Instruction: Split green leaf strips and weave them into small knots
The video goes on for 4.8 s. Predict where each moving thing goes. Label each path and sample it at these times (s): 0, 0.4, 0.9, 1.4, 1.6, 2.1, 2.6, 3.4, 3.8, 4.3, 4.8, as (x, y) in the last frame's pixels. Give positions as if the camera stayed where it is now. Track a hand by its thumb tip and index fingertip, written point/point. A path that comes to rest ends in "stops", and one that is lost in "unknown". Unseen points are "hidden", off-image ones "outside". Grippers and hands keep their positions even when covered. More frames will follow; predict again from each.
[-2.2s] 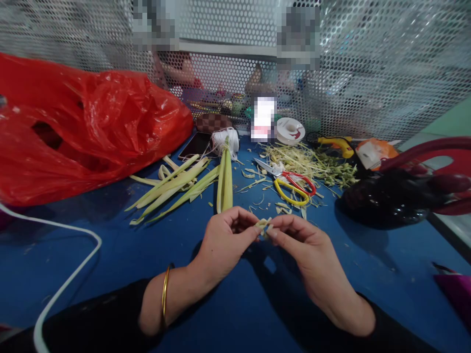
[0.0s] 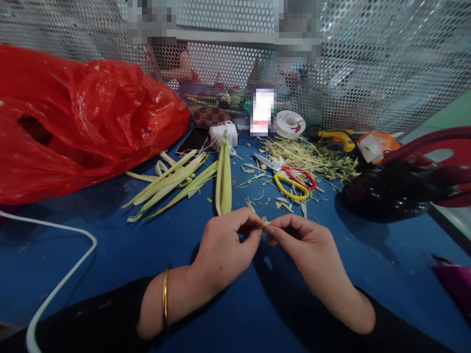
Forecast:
small woven leaf knot: (264, 225) (267, 235) (272, 242) (274, 249) (274, 254) (272, 243) (266, 234) (264, 223) (262, 224) stops
left hand: (258, 230)/(265, 229) (266, 233)/(270, 235) (273, 246)/(271, 241) (278, 250)/(275, 252) (287, 258)/(279, 258) (285, 248)/(274, 254) (277, 236)/(270, 242) (270, 226)/(272, 227) (274, 224)/(271, 225) (269, 219)/(266, 217) (273, 225)/(265, 222)
right hand: (265, 226)/(269, 232) (267, 223)/(267, 229) (273, 220)/(276, 231) (271, 226)/(271, 235) (268, 228)/(269, 237) (270, 220)/(270, 231) (272, 223)/(275, 235) (270, 239)/(255, 236) (273, 252)/(255, 248) (276, 234)/(268, 230) (274, 225)/(274, 237)

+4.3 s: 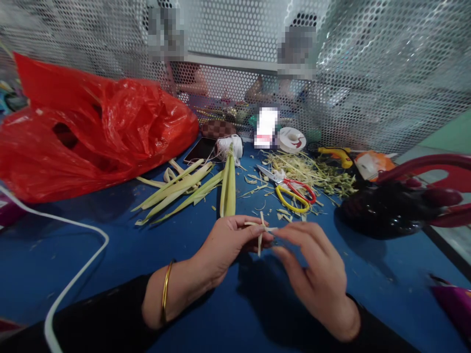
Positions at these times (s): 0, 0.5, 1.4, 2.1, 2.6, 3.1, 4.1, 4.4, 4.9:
small woven leaf knot: (262, 230) (264, 230) (268, 259) (276, 249) (272, 256) (273, 272) (266, 243) (268, 244) (266, 238)
left hand: (272, 229)/(269, 226) (276, 235)/(268, 231) (275, 269)/(271, 239) (282, 249)/(279, 258) (282, 248)/(279, 261) (286, 269)/(279, 279) (277, 239)/(271, 245) (279, 244)/(272, 249) (271, 233)/(271, 240)
right hand: (278, 244)/(271, 239) (277, 235)/(277, 247) (264, 243)/(266, 253) (272, 232)/(275, 239) (268, 234)/(273, 243) (266, 243)/(272, 253) (273, 231)/(278, 243) (275, 229)/(279, 242) (272, 228)/(271, 230)

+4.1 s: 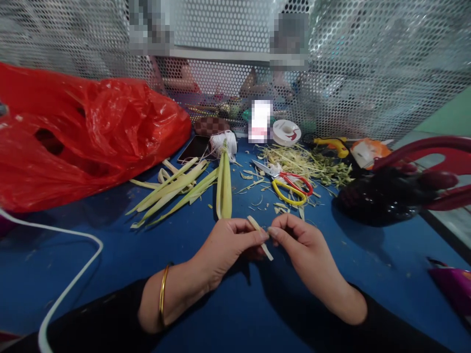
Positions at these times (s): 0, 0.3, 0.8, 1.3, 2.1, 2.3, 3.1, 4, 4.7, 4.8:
small woven leaf knot: (263, 238) (265, 239) (263, 233) (265, 235) (260, 226) (259, 225) (267, 256) (262, 226) (261, 226) (264, 232)
left hand: (273, 233)/(268, 240) (275, 239)/(269, 243) (267, 228)/(268, 235) (272, 235)/(269, 238) (268, 225)/(263, 229) (265, 224)/(261, 227) (276, 250)/(272, 253) (266, 220)/(263, 227) (264, 220)/(263, 225) (267, 227)/(266, 230)
right hand: (269, 225)/(274, 238) (271, 224)/(276, 236) (268, 222)/(267, 225) (269, 223)/(272, 232) (268, 229)/(274, 246) (267, 231)/(274, 247) (264, 233)/(268, 239) (270, 224)/(276, 240) (267, 225)/(268, 234) (266, 227)/(269, 231)

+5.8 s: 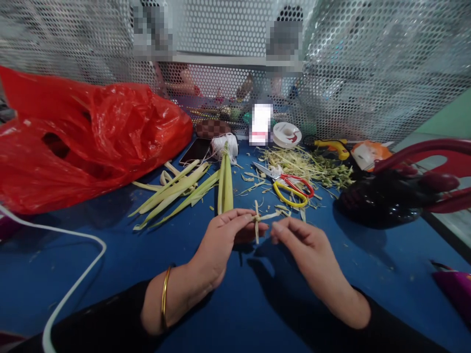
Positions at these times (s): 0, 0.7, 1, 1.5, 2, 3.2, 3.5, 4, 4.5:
small woven leaf knot: (258, 219) (260, 227) (258, 224) (261, 229) (259, 225) hidden hidden hidden hidden
left hand: (255, 214)/(258, 216) (266, 229)/(256, 223) (264, 221)/(259, 221) (262, 217)/(264, 226) (265, 222)/(263, 223) (177, 199)/(173, 185) (178, 198)/(173, 183) (179, 196)/(172, 185) (177, 194)/(171, 185)
right hand: (274, 224)/(276, 240) (260, 244)/(269, 260) (267, 229)/(271, 245) (270, 224)/(271, 234) (263, 233)/(257, 230) (291, 256)/(284, 254) (288, 253)/(282, 255) (304, 200)/(300, 199) (300, 194)/(298, 197)

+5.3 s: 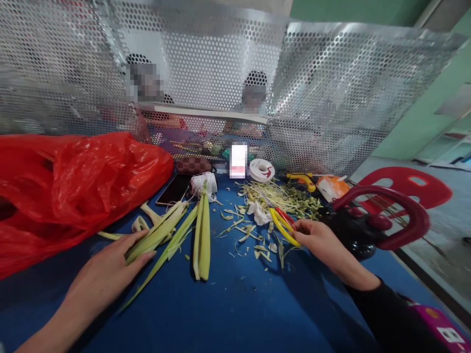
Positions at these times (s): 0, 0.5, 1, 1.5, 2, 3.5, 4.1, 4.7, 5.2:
pale curled leaf strip: (140, 225) (140, 225) (140, 225) (140, 225) (140, 225) (241, 276) (239, 251) (247, 289) (274, 272)
long green leaf strip: (169, 249) (169, 249) (169, 249) (169, 249) (169, 249) (169, 249) (169, 249) (169, 249) (184, 231)
left hand: (151, 245)/(147, 231) (153, 250)/(150, 233) (153, 251)/(151, 233) (152, 249)/(151, 233) (111, 237)/(120, 230) (235, 267)/(226, 268) (209, 241)/(200, 243) (243, 275)/(237, 277) (175, 249)/(178, 250)
right hand: (290, 233)/(291, 238) (266, 239)/(258, 234) (260, 236)/(255, 226) (266, 236)/(257, 230) (271, 254)/(259, 245) (245, 296)/(248, 314) (279, 268)/(286, 272) (254, 310)/(247, 306) (271, 272)/(275, 278)

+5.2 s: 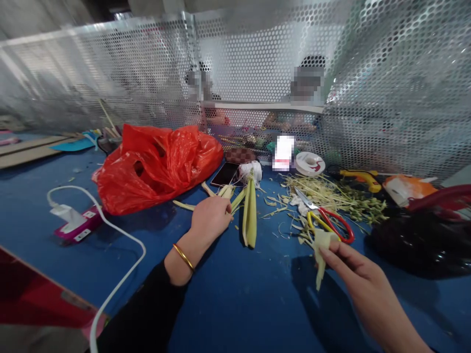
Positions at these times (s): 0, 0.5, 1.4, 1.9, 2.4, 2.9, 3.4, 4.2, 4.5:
pale curled leaf strip: (322, 249) (319, 248) (316, 244) (312, 249) (313, 254) (308, 260) (311, 258) (303, 267) (311, 260)
long green leaf strip: (234, 204) (225, 216) stops
left hand: (228, 215)/(230, 216) (241, 196)/(238, 196) (307, 243)/(305, 252) (308, 248)/(301, 253) (315, 250)/(310, 259) (318, 261)/(309, 264) (317, 264)/(305, 264) (316, 260)/(310, 266) (311, 262)/(306, 267)
right hand: (319, 249)/(321, 257) (317, 249)/(317, 258) (312, 239)/(317, 249) (319, 240)/(326, 248) (327, 235)/(329, 234) (319, 241)/(328, 247) (321, 238)/(329, 238) (315, 244)/(318, 240) (316, 252)/(312, 245)

